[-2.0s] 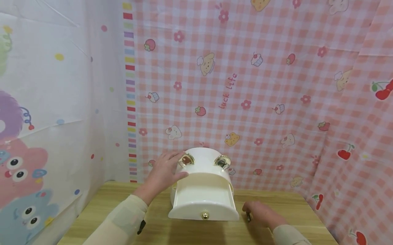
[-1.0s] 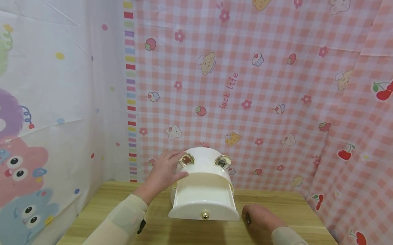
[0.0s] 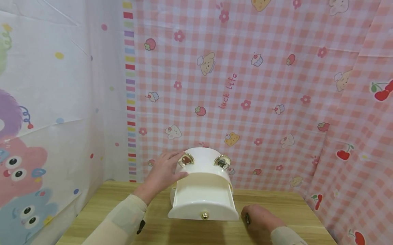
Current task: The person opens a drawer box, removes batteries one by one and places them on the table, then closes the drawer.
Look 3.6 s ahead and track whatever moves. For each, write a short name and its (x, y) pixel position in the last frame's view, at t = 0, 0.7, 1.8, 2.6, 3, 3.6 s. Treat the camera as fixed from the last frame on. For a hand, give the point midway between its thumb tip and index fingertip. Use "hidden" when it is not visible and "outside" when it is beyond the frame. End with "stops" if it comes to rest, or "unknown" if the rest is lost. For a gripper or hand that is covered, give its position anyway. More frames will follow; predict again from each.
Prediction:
right hand: (244, 218) (245, 204) (225, 184) (202, 188) (199, 196) (194, 197)

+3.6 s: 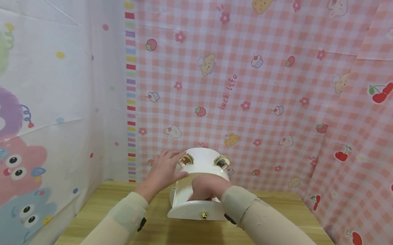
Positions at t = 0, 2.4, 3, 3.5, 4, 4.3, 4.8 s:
red battery: hidden hidden hidden (201, 194) (201, 191) (202, 189) (206, 184)
right hand: (193, 197) (197, 200) (202, 195) (198, 195) (197, 193) (198, 189) (204, 183)

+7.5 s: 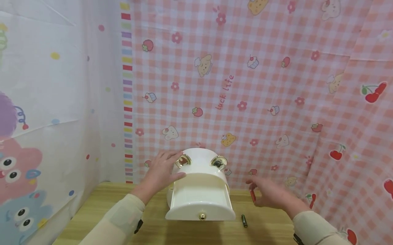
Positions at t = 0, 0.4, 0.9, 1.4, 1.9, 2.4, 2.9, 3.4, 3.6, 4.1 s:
red battery: (253, 196) (253, 207) (252, 213) (251, 217) (248, 219) stops
right hand: (246, 191) (246, 202) (246, 208) (245, 211) (244, 212) stops

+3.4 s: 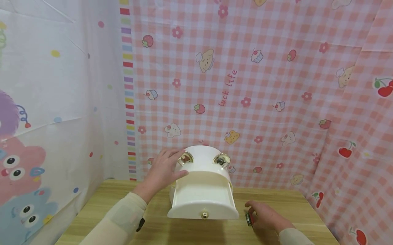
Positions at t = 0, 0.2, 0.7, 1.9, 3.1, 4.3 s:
right hand: (246, 212) (246, 212) (247, 213) (244, 214) (222, 232) (210, 219)

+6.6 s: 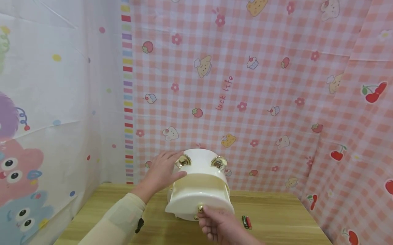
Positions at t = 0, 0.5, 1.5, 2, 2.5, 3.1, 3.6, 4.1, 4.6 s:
white arched drawer with gold knob: (200, 200) (199, 197) (199, 191) (199, 188) (199, 185) stops
right hand: (199, 207) (198, 203) (197, 195) (197, 191) (197, 186) (197, 186) (198, 186) (199, 200) (196, 199)

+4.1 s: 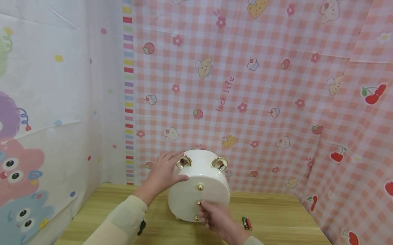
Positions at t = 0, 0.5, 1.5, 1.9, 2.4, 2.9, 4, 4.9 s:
white rectangular drawer with gold knob: (197, 202) (198, 202) (198, 203) (198, 204) (198, 207) (198, 211) (200, 216) (199, 217)
right hand: (199, 201) (197, 200) (196, 202) (196, 204) (196, 209) (197, 217) (200, 232) (201, 205)

